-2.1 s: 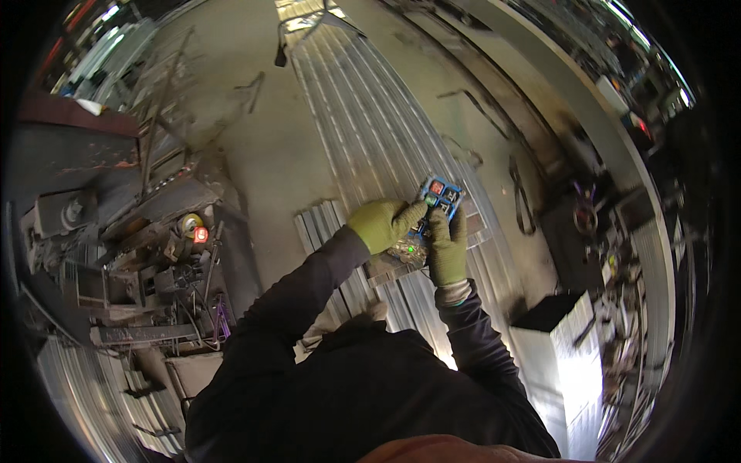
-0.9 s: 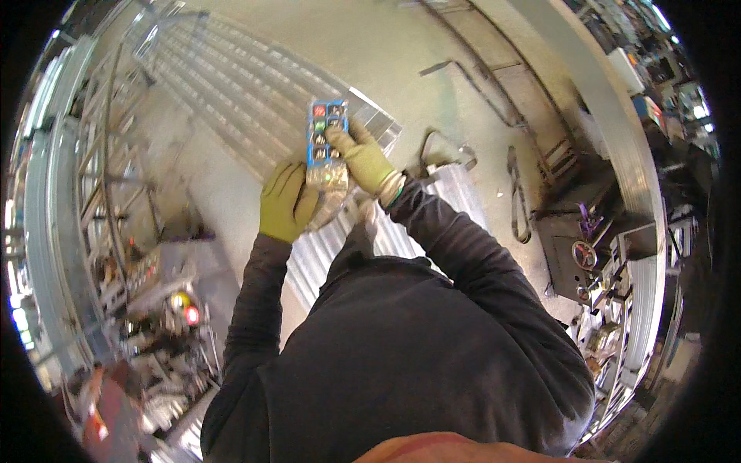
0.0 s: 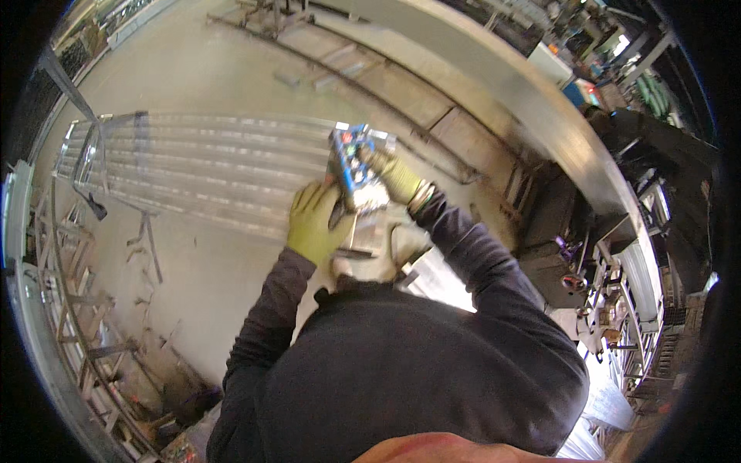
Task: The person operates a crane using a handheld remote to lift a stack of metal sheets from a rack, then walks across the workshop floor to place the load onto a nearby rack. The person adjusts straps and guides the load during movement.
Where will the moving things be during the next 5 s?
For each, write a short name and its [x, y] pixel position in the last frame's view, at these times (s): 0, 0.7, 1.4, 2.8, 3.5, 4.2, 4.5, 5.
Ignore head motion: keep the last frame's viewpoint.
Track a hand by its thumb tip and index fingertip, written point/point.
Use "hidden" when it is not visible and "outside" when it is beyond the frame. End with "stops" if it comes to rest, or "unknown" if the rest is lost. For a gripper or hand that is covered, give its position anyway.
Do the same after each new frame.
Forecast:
blue crane remote control: [359, 168] [359, 153] [338, 211] [324, 229] [305, 218] [275, 186] [298, 190] [353, 205]
strapped bundle of long metal sheets: [203, 168] [205, 174] [172, 243] [207, 257] [211, 237] [216, 195] [251, 199] [275, 195]
left hand: [346, 217]/[335, 191] [357, 165]/[338, 153] [332, 234]/[313, 215] [295, 264]/[285, 251] [285, 238]/[277, 228] [264, 204]/[258, 194] [285, 202]/[278, 191] [353, 210]/[340, 199]
right hand: [365, 154]/[352, 153] [362, 144]/[355, 136] [345, 207]/[335, 199] [329, 217]/[315, 215] [308, 210]/[295, 206] [276, 180]/[265, 176] [299, 183]/[289, 174] [358, 201]/[352, 194]

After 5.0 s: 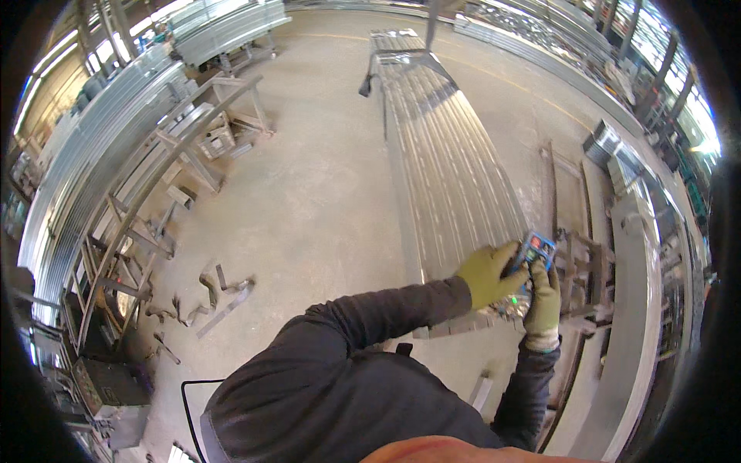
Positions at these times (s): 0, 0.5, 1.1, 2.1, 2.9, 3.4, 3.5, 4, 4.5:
blue crane remote control: [526, 269] [526, 393] [520, 271] [459, 140] [464, 134] [475, 148] [476, 150] stops
strapped bundle of long metal sheets: [442, 162] [456, 260] [455, 168] [430, 88] [433, 76] [447, 101] [450, 99] [448, 105] [444, 111]
left hand: [522, 274]/[514, 248] [515, 401]/[519, 363] [517, 276]/[508, 249] [450, 130]/[445, 126] [463, 129]/[455, 125] [475, 143]/[470, 138] [473, 145]/[468, 140] stops
right hand: [539, 264]/[534, 253] [542, 393]/[539, 372] [536, 261]/[526, 243] [467, 126]/[463, 130] [468, 126]/[467, 128] [482, 139]/[483, 143] [481, 140]/[482, 144] [480, 143]/[480, 145] [479, 145]/[476, 145]

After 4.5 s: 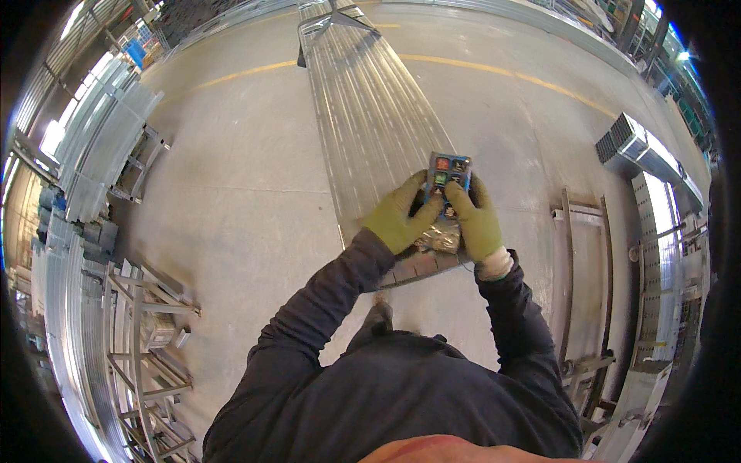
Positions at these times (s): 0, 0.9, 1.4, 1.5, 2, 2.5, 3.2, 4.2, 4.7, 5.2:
blue crane remote control: [445, 201] [423, 112] [383, 80] [376, 73] [365, 51] [360, 37] [344, 23] [309, 21] [308, 24] [291, 31]
strapped bundle of long metal sheets: [368, 116] [352, 65] [335, 39] [330, 32] [323, 24] [330, 19] [323, 8] [293, 16] [273, 27] [247, 40]
left hand: [440, 202]/[431, 175] [417, 114]/[410, 103] [378, 78]/[375, 72] [372, 71]/[370, 65] [360, 47]/[359, 44] [355, 34]/[355, 35] [336, 31]/[334, 28] [301, 48]/[299, 41] [271, 53]/[267, 51] [239, 62]/[237, 62]
right hand: [453, 186]/[447, 171] [427, 101]/[423, 98] [387, 71]/[384, 72] [381, 64]/[379, 65] [368, 42]/[368, 43] [355, 30]/[362, 31] [341, 21]/[343, 20] [308, 18]/[305, 24] [307, 20]/[303, 27] [289, 29]/[283, 34]

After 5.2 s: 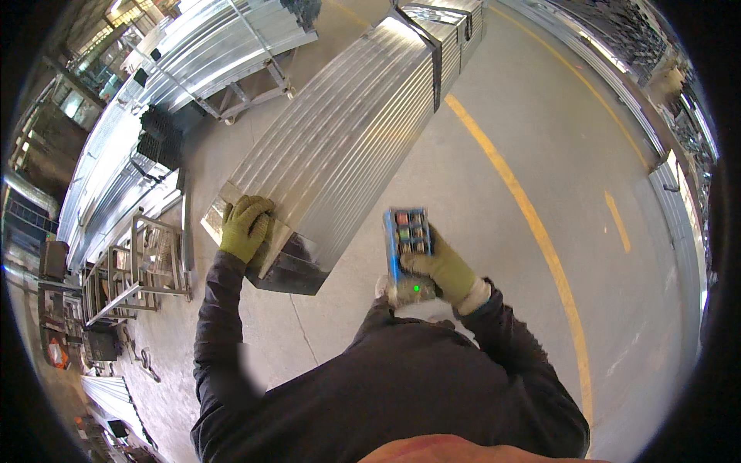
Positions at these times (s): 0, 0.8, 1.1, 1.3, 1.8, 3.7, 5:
blue crane remote control: [410, 257] [336, 170] [352, 163] [365, 157] [400, 138] [418, 14] outside
strapped bundle of long metal sheets: [347, 127] [297, 92] [296, 76] [299, 67] [318, 46] outside outside
left hand: [266, 219]/[268, 206] [245, 173]/[244, 163] [250, 152]/[249, 145] [259, 136]/[257, 131] [300, 93]/[295, 90] [414, 13]/[409, 17] outside
right hand: [401, 258]/[400, 223] [326, 169]/[330, 153] [342, 159]/[345, 147] [357, 152]/[358, 142] [394, 131]/[391, 127] [419, 5]/[419, 7] outside

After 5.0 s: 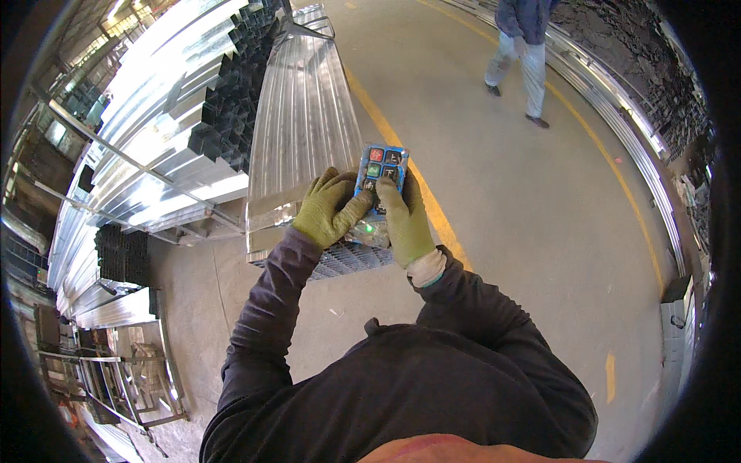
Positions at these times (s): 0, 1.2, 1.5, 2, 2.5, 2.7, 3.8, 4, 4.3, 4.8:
blue crane remote control: [377, 194] [412, 34] [412, 17] [407, 1] outside outside outside outside outside outside
strapped bundle of long metal sheets: [303, 127] [369, 7] outside outside outside outside outside outside outside outside
left hand: [367, 201]/[362, 189] [407, 35]/[403, 36] [409, 16]/[406, 20] [404, 1]/[402, 3] outside outside outside outside outside outside
right hand: [383, 181]/[383, 167] [409, 23]/[411, 26] [413, 7]/[413, 11] outside outside outside outside outside outside outside

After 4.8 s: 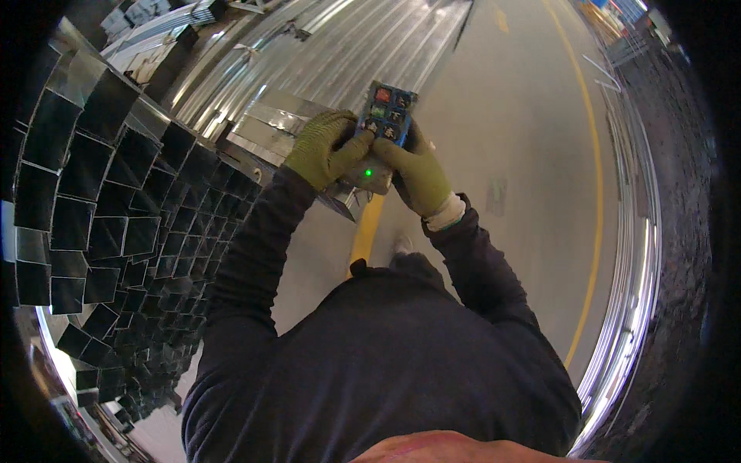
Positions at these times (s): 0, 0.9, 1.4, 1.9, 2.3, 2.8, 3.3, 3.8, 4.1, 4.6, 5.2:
blue crane remote control: [380, 135] [455, 46] [448, 21] outside outside outside outside outside outside outside outside
strapped bundle of long metal sheets: [359, 58] outside outside outside outside [313, 7] [273, 10] [244, 6] [241, 12] [232, 19] [217, 23]
left hand: [370, 137]/[358, 133] [418, 41]/[413, 35] [414, 16]/[407, 12] [355, 10]/[345, 3] [295, 21]/[290, 17] [223, 60]/[222, 56] [171, 90]/[170, 86] [174, 76]/[171, 74] [183, 80]/[180, 76] [174, 96]/[170, 93] [165, 104]/[160, 102]
right hand: [382, 141]/[381, 112] [457, 48]/[449, 38] [452, 20]/[444, 17] outside outside outside outside outside outside outside outside/[215, 0]

